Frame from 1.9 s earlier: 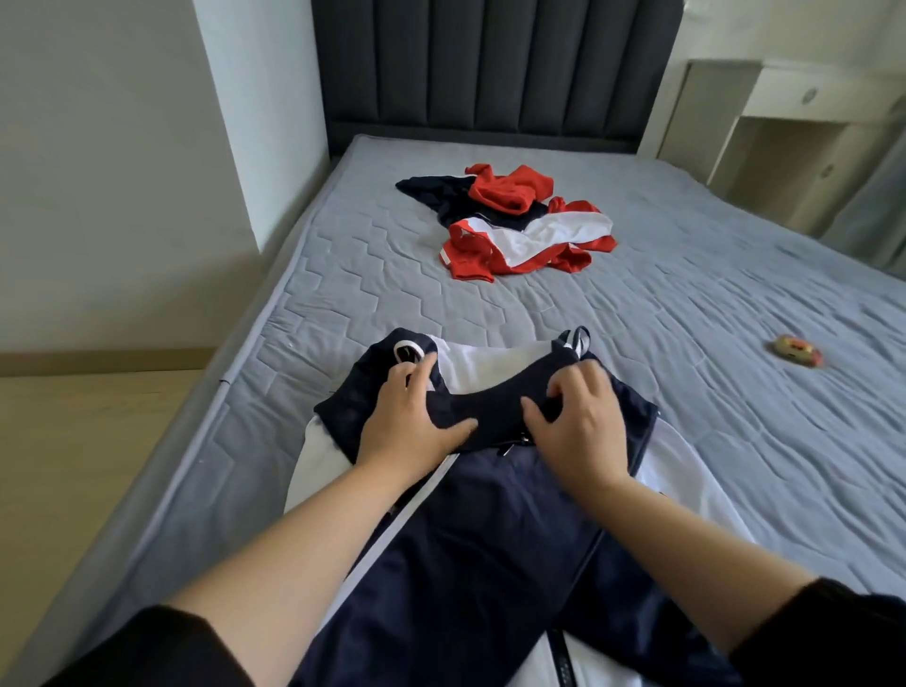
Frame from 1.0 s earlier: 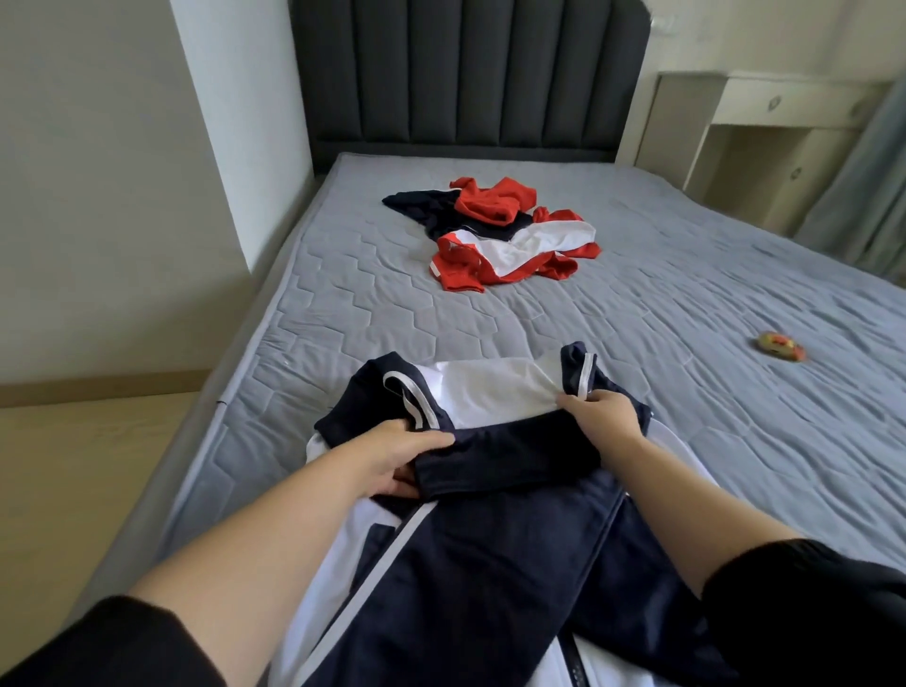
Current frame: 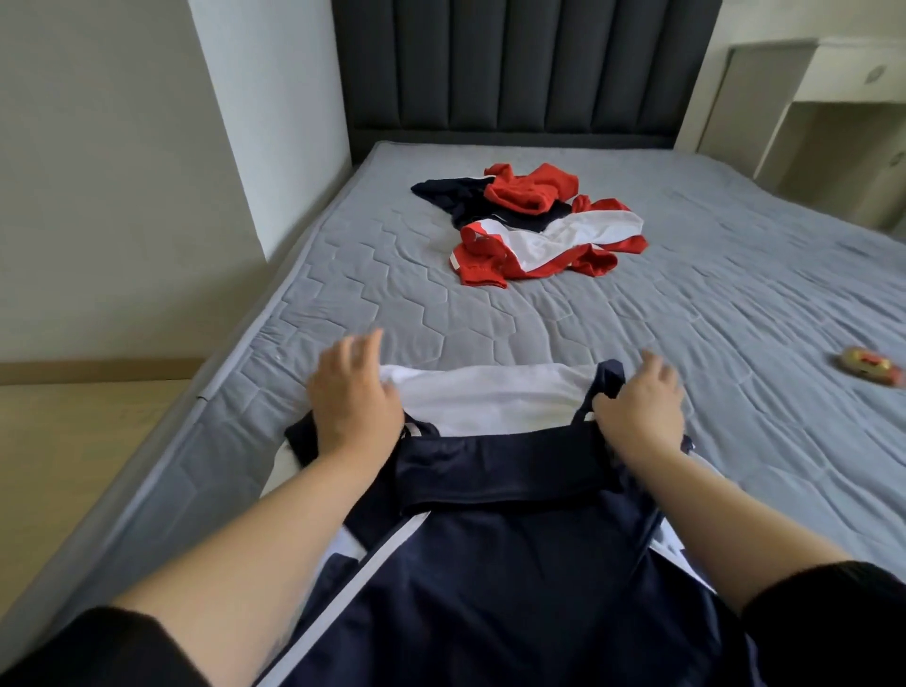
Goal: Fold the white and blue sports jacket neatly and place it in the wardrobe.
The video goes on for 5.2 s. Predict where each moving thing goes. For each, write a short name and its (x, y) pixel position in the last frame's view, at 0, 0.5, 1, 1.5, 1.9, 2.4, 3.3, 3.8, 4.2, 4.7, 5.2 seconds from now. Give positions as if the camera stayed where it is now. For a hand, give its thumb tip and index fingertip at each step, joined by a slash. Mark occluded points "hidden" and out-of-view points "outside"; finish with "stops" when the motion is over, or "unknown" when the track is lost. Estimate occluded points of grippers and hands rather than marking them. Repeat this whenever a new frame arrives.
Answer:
white and navy sports jacket: (510, 552) (503, 561) (493, 568) (493, 584) (502, 583) (500, 571) (524, 675) outside outside outside (511, 565)
left hand: (379, 379)/(377, 336) (451, 421)/(438, 377) (405, 410)/(389, 370) (408, 410)/(396, 369) (462, 450)/(467, 404) (457, 452)/(459, 396) (365, 431)/(392, 415) (335, 587)/(399, 528) (348, 673)/(399, 628) (423, 555)/(409, 476) (354, 423)/(356, 392)
right hand: (610, 396)/(641, 364) (544, 413)/(567, 383) (551, 401)/(562, 352) (488, 460)/(531, 416) (496, 458)/(522, 415) (530, 407)/(522, 341) (612, 449)/(592, 424) (694, 587)/(666, 558) (684, 638)/(651, 611) (575, 529)/(551, 493) (609, 398)/(598, 386)

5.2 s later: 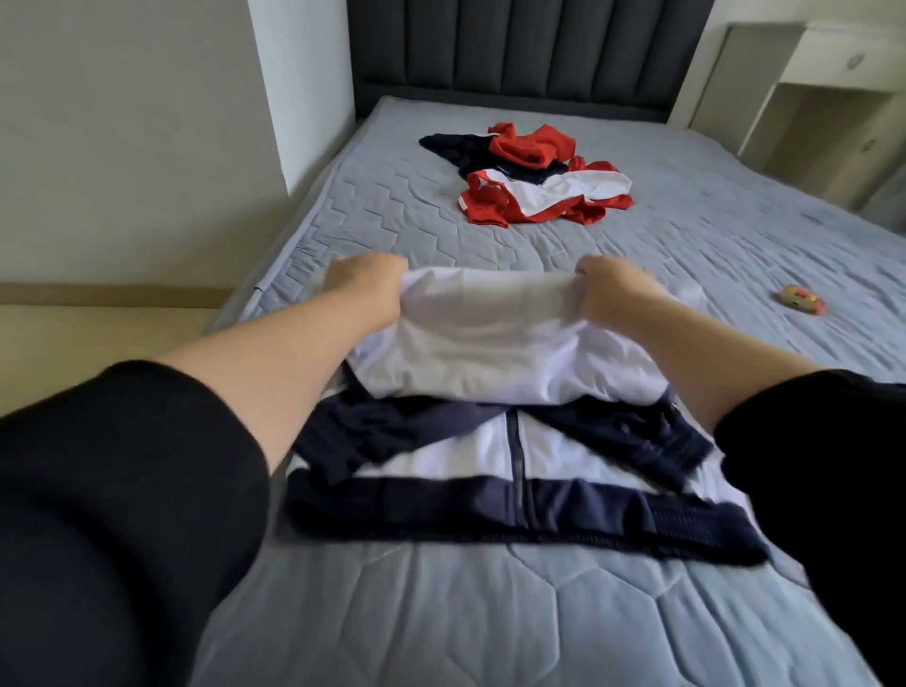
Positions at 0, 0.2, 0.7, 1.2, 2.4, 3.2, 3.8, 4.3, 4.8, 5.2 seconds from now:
white and navy sports jacket: (510, 411) (502, 397) (499, 399) (494, 408) (488, 422) (509, 406) (502, 420) (510, 429) (499, 430) (501, 426)
left hand: (393, 301)/(394, 279) (449, 338)/(445, 293) (410, 365)/(435, 342) (449, 325)/(448, 295) (369, 322)/(367, 299) (299, 403)/(334, 385) (465, 348)/(458, 316) (479, 408)/(469, 361) (475, 411)/(469, 360) (415, 389)/(409, 344)
right hand: (590, 288)/(583, 282) (553, 308)/(564, 264) (599, 381)/(575, 349) (507, 320)/(509, 301) (582, 326)/(580, 322) (679, 421)/(671, 407) (640, 402)/(640, 409) (620, 392)/(629, 370) (674, 396)/(684, 428) (609, 346)/(623, 308)

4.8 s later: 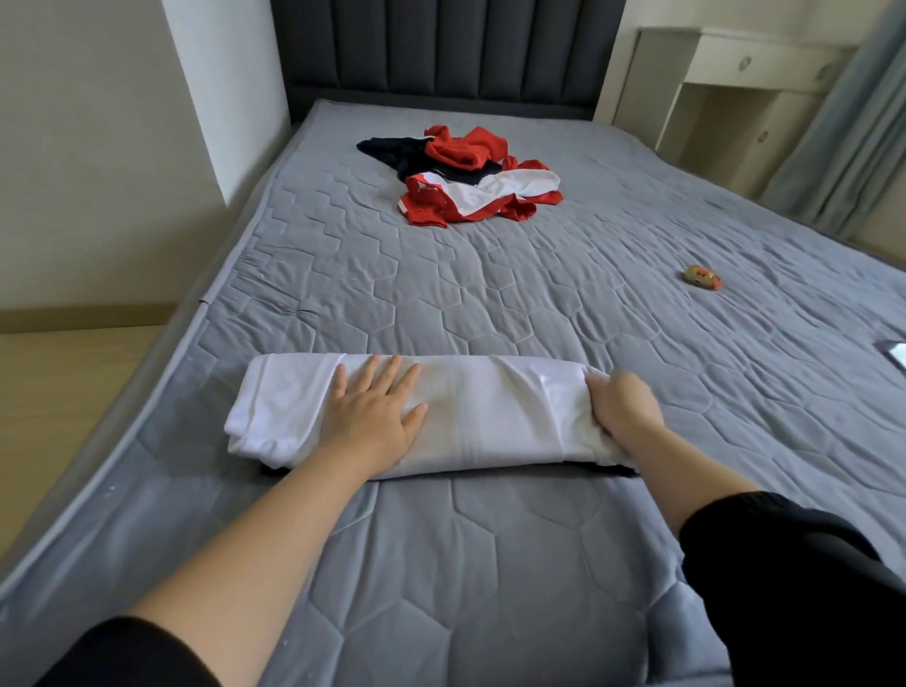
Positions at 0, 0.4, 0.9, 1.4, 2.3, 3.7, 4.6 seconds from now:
white and navy sports jacket: (446, 414) (445, 409) (458, 414) (458, 413) (461, 384) stops
left hand: (421, 397)/(413, 353) (364, 383)/(356, 343) (319, 384)/(297, 399) (318, 373)/(323, 377) (415, 353)/(429, 338) (396, 413)/(376, 355) (406, 375)/(403, 381)
right hand: (593, 369)/(606, 396) (533, 330)/(544, 296) (471, 348)/(468, 340) (444, 350)/(443, 341) (554, 309)/(497, 343) (523, 385)/(527, 381) (499, 391)/(497, 400)

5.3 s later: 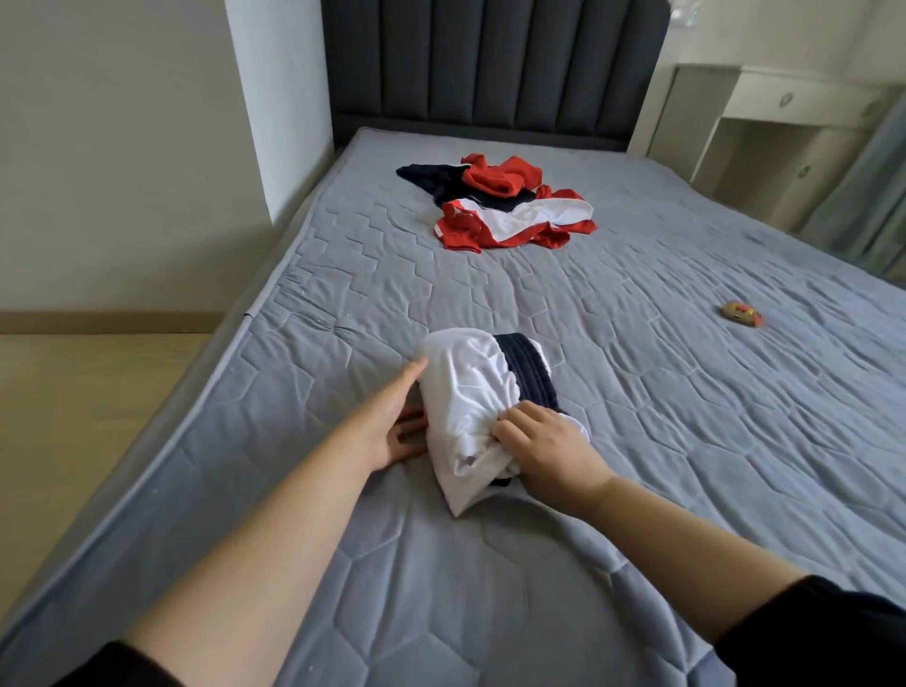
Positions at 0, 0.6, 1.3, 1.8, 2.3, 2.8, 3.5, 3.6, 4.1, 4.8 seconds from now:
white and navy sports jacket: (484, 407) (494, 462) (490, 487) (487, 442) (477, 438) (471, 331) outside outside hidden hidden
left hand: (431, 359)/(439, 383) (459, 444)/(457, 431) (460, 469)/(464, 421) (449, 412)/(435, 388) (447, 407)/(432, 413) (459, 338)/(446, 320) outside outside unknown
right hand: (513, 453)/(504, 441) (554, 362)/(574, 395) (568, 422)/(573, 416) (513, 379)/(511, 408) (510, 449)/(513, 460) (520, 351)/(518, 354) outside outside unknown

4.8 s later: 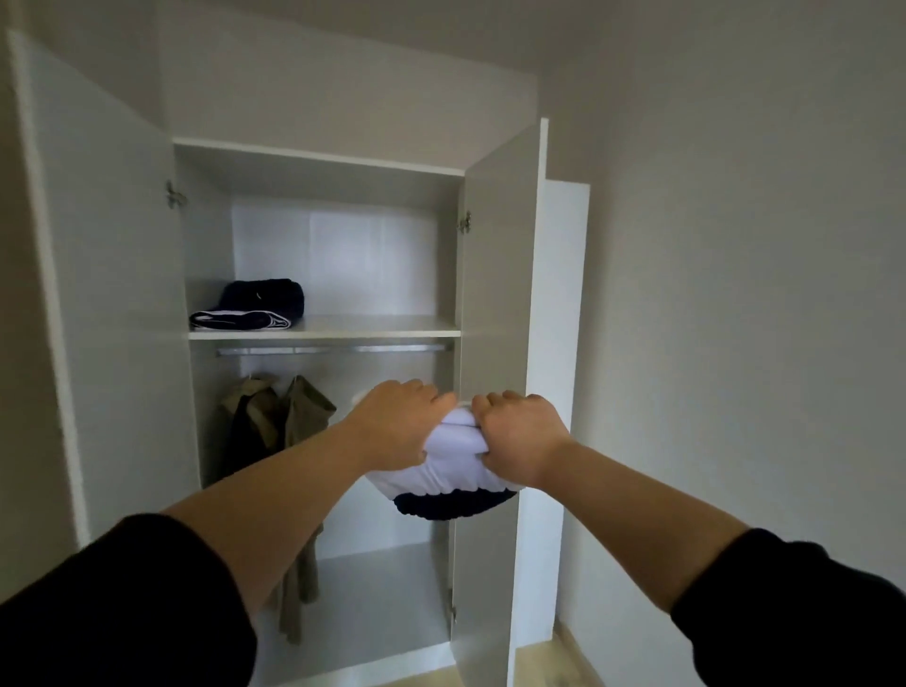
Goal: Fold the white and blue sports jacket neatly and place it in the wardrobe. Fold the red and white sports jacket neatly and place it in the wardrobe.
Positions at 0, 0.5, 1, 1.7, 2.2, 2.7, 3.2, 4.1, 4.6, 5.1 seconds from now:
white and navy sports jacket: (450, 460) (390, 385) (355, 259) (309, 263) (241, 295) (245, 302) (246, 311) hidden hidden hidden
left hand: (426, 441)/(445, 409) (375, 378)/(385, 354) (333, 267)/(345, 259) (300, 263)/(307, 255) (211, 311)/(216, 300) (228, 270)/(228, 268) (230, 295)/(226, 301) (483, 311)/(491, 284) (873, 464)/outside outside
right hand: (489, 433)/(481, 411) (412, 368)/(408, 357) (377, 275)/(376, 264) (330, 278)/(324, 265) (254, 303)/(241, 290) (263, 287)/(262, 295) (251, 297)/(246, 299) (509, 319)/(523, 292) outside unknown

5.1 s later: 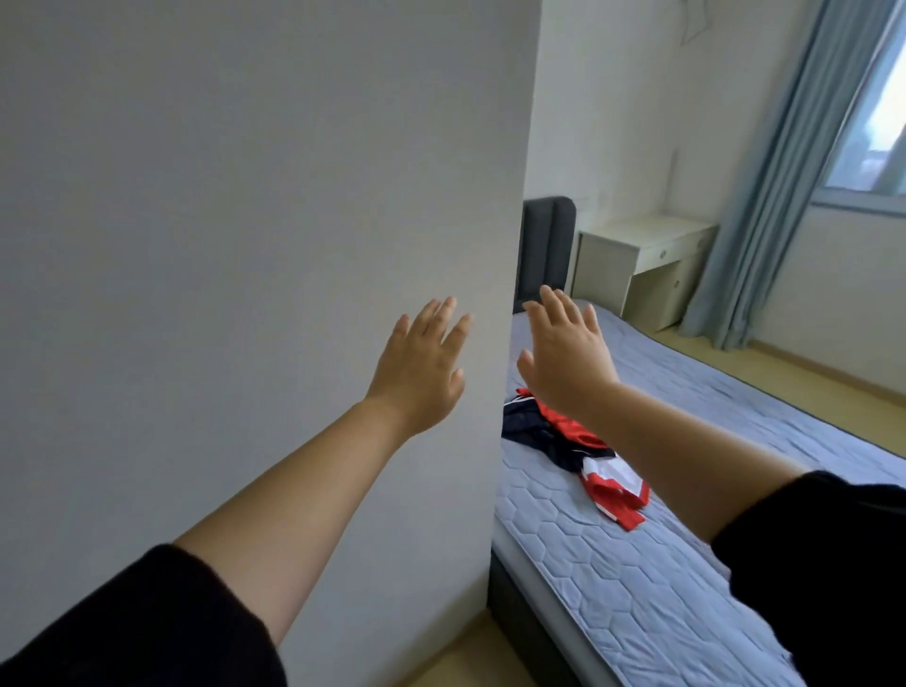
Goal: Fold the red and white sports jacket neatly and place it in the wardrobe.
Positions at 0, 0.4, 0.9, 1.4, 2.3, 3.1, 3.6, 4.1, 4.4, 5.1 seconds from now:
red and white sports jacket: (614, 486) (614, 486) (614, 486) (614, 486) (624, 470) (621, 527) (630, 549) (628, 563) (633, 574) (621, 581)
left hand: (460, 361)/(465, 305) (534, 387)/(548, 357) (553, 479)/(549, 454) (555, 557)/(546, 535) (580, 553)/(569, 541) (590, 560)/(592, 554) (600, 566)/(602, 572) (603, 586)/(594, 569) (598, 578)/(602, 579) (578, 556)/(574, 554)
right hand: (521, 345)/(527, 298) (579, 364)/(576, 340) (578, 480)/(578, 458) (575, 578)/(571, 533) (618, 508)/(607, 484) (622, 572)/(595, 529) (631, 586)/(633, 589) (632, 523)/(638, 524) (609, 513)/(602, 507) (616, 516)/(631, 485)

